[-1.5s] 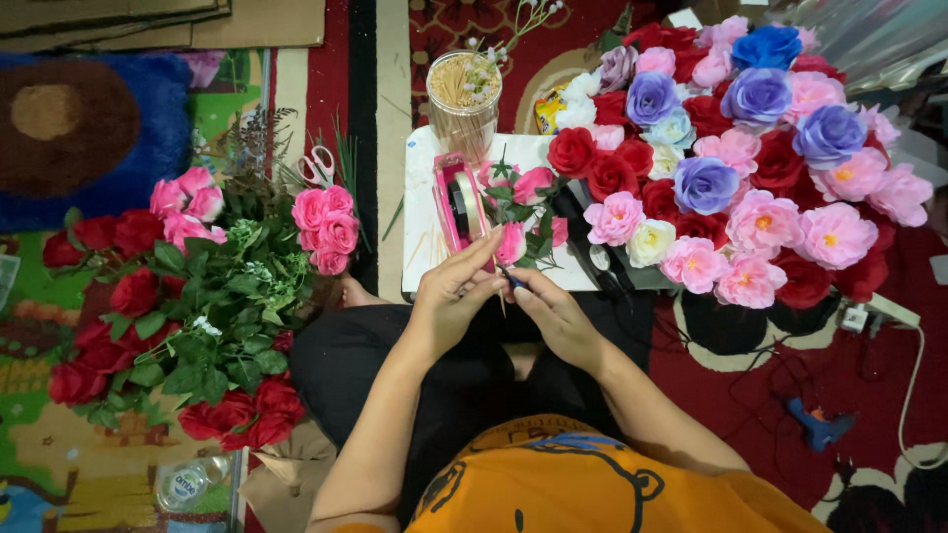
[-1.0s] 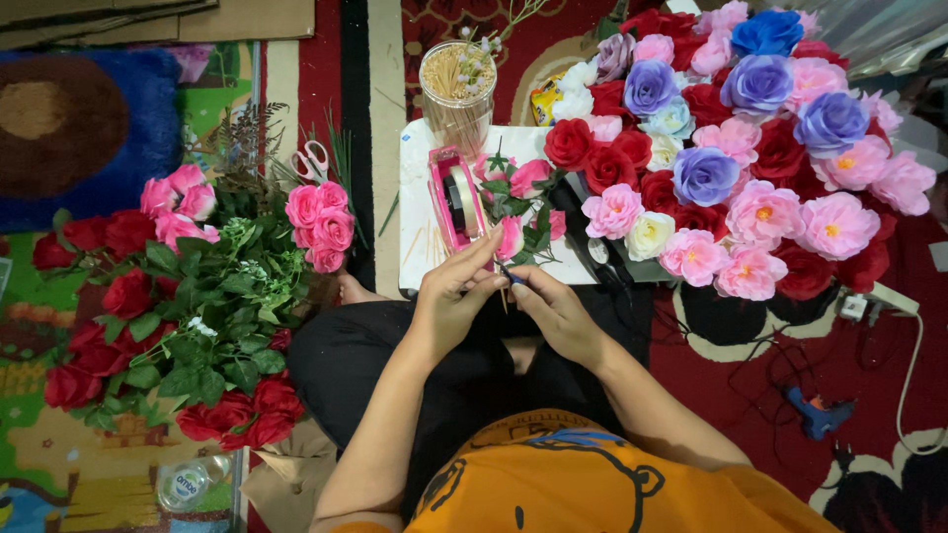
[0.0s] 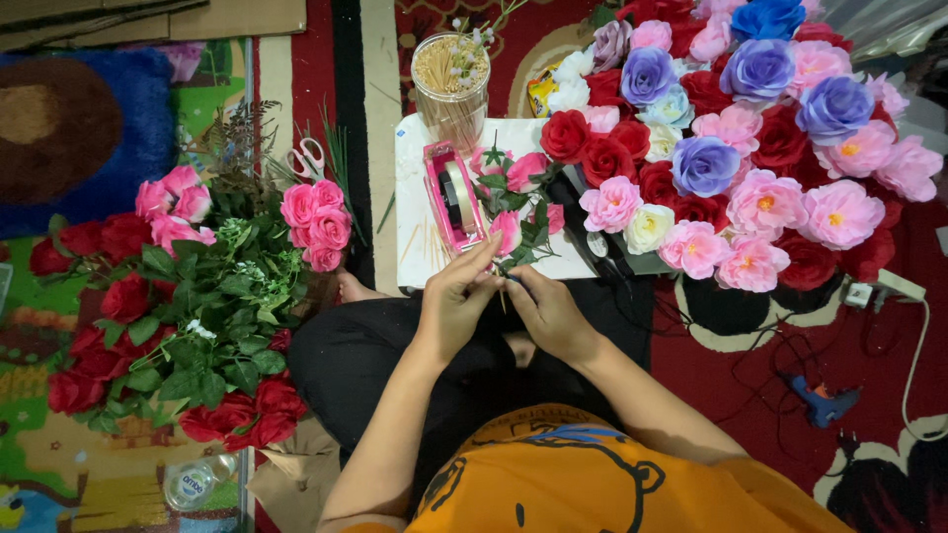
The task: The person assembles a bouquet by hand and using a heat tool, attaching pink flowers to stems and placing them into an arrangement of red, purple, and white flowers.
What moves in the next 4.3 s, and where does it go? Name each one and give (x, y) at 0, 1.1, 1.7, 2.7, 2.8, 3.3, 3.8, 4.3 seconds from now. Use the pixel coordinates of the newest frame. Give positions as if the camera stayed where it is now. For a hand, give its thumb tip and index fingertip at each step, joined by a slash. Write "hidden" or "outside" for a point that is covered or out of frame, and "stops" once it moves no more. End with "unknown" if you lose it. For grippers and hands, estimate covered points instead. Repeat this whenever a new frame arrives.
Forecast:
blue-handled cutting pliers: (505, 274) (549, 281) (552, 281) (554, 281) (561, 269) (433, 247) (386, 157) (408, 151)
wooden toothpick: (501, 292) (436, 284) (430, 277) hidden hidden hidden hidden hidden
left hand: (505, 282)/(504, 238) (437, 273)/(443, 245) (429, 263)/(430, 232) (429, 231)/(422, 213) (425, 228)/(419, 213) (436, 274)/(427, 249) (360, 163)/(368, 162) (389, 154)/(393, 151)
right hand: (509, 283)/(502, 282) (552, 288)/(536, 298) (557, 286)/(540, 296) (548, 292)/(535, 256) (547, 284)/(540, 241) (421, 264)/(425, 199) (530, 264)/(519, 238) (544, 265)/(534, 244)

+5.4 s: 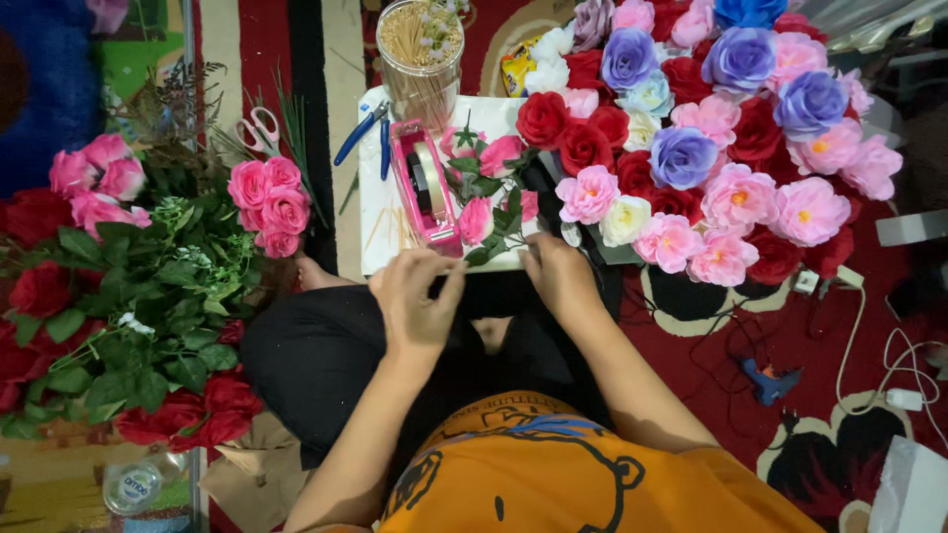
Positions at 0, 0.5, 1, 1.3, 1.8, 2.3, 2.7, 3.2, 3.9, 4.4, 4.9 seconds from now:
pink artificial rose: (476, 221) (517, 193) (511, 188) (534, 199) (551, 215) (702, 182) (682, 196) (665, 201) (650, 204) (530, 190) (546, 189)
green leaf sprig: (498, 237) (521, 228) (501, 218) (507, 240) (489, 282) (494, 266) (113, 226) (113, 148) hidden hidden hidden
left hand: (463, 265)/(458, 265) (505, 294)/(499, 286) (504, 242)/(500, 238) (512, 253)/(512, 246) (497, 283)/(491, 285) (499, 296)/(489, 280) (123, 258)/(113, 251) (130, 187)/(90, 160) (128, 150)/(115, 160) (491, 261)/(484, 240) (372, 228)/(364, 226)
right hand: (529, 256)/(530, 242) (529, 250)/(532, 260) (529, 255)/(532, 246) (518, 251)/(511, 238) (506, 243)/(514, 239) (617, 211)/(633, 223) (614, 224)/(617, 233) (599, 227)/(603, 238) (588, 239)/(597, 236) (496, 232)/(502, 234) (516, 231)/(520, 228)

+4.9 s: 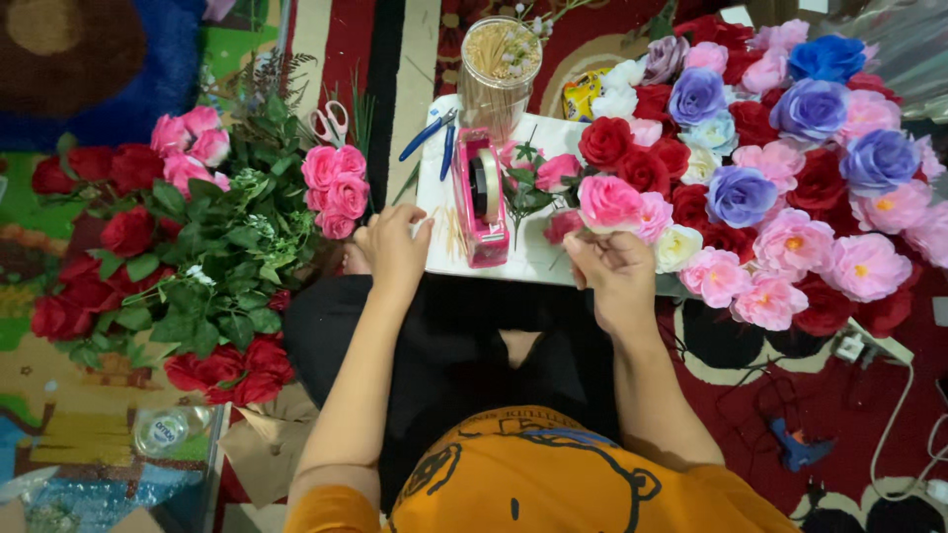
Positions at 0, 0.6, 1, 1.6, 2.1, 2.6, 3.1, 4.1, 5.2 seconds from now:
pink artificial rose: (609, 203) (605, 196) (594, 169) (573, 166) (540, 209) (475, 173) (469, 172) stops
wooden toothpick: hidden (480, 229) (547, 264) (536, 268) (512, 267) (466, 237) stops
left hand: (430, 222)/(422, 219) (476, 228)/(476, 207) (546, 250)/(551, 240) (541, 251)/(542, 243) (514, 274)/(511, 263) (473, 246)/(475, 242) stops
right hand: (571, 240)/(576, 238) (570, 243)/(576, 230) (565, 219)/(572, 202) (544, 230)/(545, 222) (517, 257)/(517, 245) (496, 223)/(497, 229) (491, 219)/(495, 226) (497, 244)/(504, 256) (499, 254)/(501, 256)

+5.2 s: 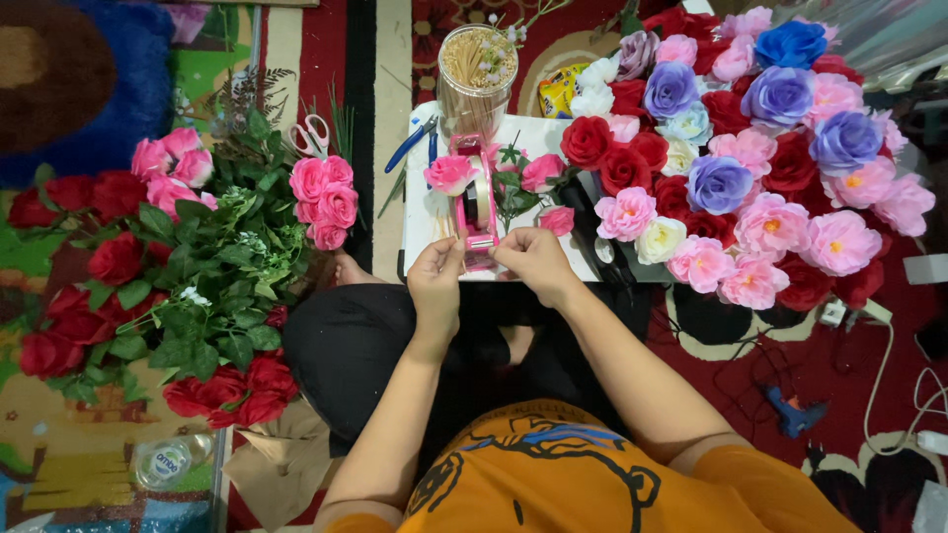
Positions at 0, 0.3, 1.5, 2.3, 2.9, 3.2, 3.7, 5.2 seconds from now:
pink artificial rose: (450, 175) (448, 172) (489, 163) (518, 178) (539, 191) (537, 195) (514, 182) (427, 193)
wooden toothpick: (455, 237) (453, 238) (483, 246) (486, 251) (492, 255) (498, 252) (499, 252) (486, 249)
left hand: (460, 244)/(461, 241) (458, 244)/(461, 241) (480, 252)/(473, 240) (494, 261)/(472, 244) (502, 265)/(474, 246) (507, 262)/(498, 251) (508, 263)/(504, 255) (471, 239)/(472, 230)
right hand: (492, 252)/(494, 253) (493, 255)/(496, 256) (495, 256)/(498, 255) (494, 255)/(499, 251) (498, 262)/(529, 269) (501, 257)/(516, 259) (504, 253)/(508, 247) (493, 267)/(497, 246)

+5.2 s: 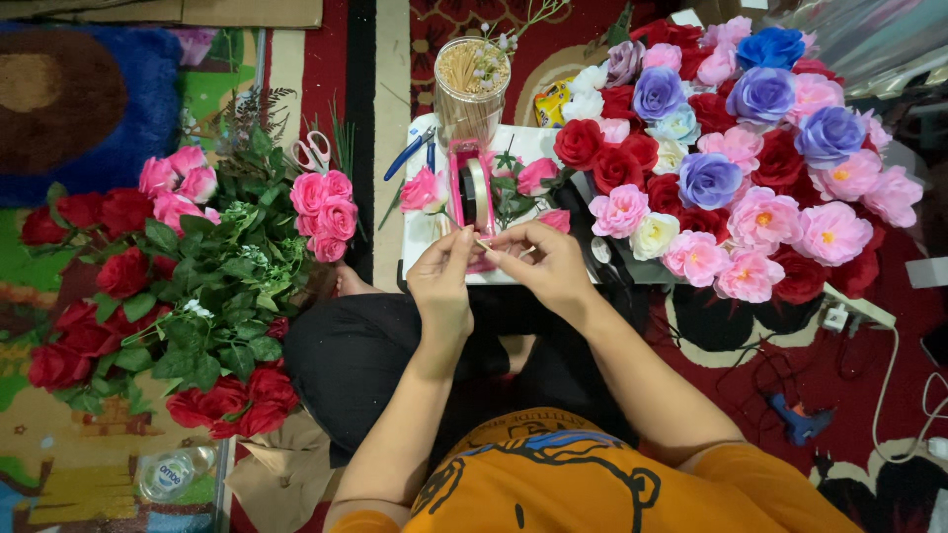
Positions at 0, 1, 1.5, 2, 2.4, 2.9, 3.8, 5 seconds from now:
pink artificial rose: (424, 191) (451, 185) (476, 186) (460, 196) (468, 187) (489, 185) (558, 252) (547, 279)
wooden toothpick: (483, 244) (499, 255) (509, 264) (509, 254) hidden hidden hidden hidden
left hand: (468, 235)/(468, 226) (492, 249)/(488, 218) (517, 257)/(506, 252) (515, 252)/(511, 249) (514, 260)/(512, 258) (513, 253)/(506, 248) (539, 291)/(540, 292) (543, 298)/(540, 295)
right hand: (490, 261)/(493, 241) (514, 267)/(509, 271) (518, 265)/(510, 262) (509, 262)/(512, 255) (514, 278)/(506, 276) (504, 266)/(510, 263) (545, 281)/(541, 280) (589, 277)/(602, 239)

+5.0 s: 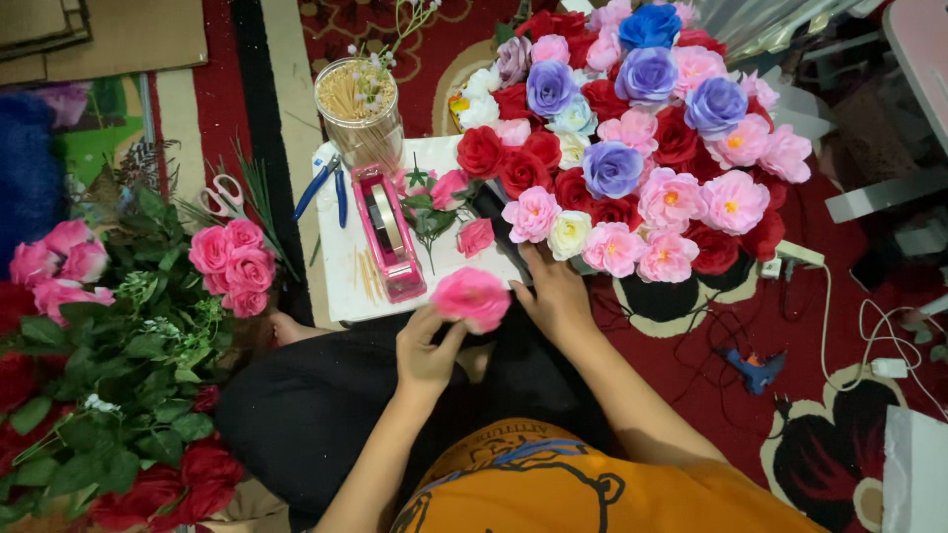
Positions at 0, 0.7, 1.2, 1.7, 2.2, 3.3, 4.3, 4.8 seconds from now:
pink artificial rose: (470, 298) (470, 250) (473, 222) (436, 195) (454, 211) (470, 219) (488, 273) (482, 255)
black heat tool with red tip: (508, 237) (575, 304) (568, 308) (577, 267) (565, 270) (553, 309) (579, 309) (572, 317)
left hand: (470, 318)/(465, 315) (482, 289)/(478, 294) (475, 265)/(475, 257) (467, 259)/(460, 239) (473, 259)/(469, 248) (448, 259)/(446, 228) (448, 291)/(472, 266) (447, 283)/(466, 256)
right hand: (516, 284)/(522, 244) (611, 338)/(597, 303) (623, 384)/(575, 315) (591, 354)/(579, 278) (584, 370)/(580, 267) (591, 373)/(572, 297) (623, 372)/(605, 299) (613, 373)/(592, 306)

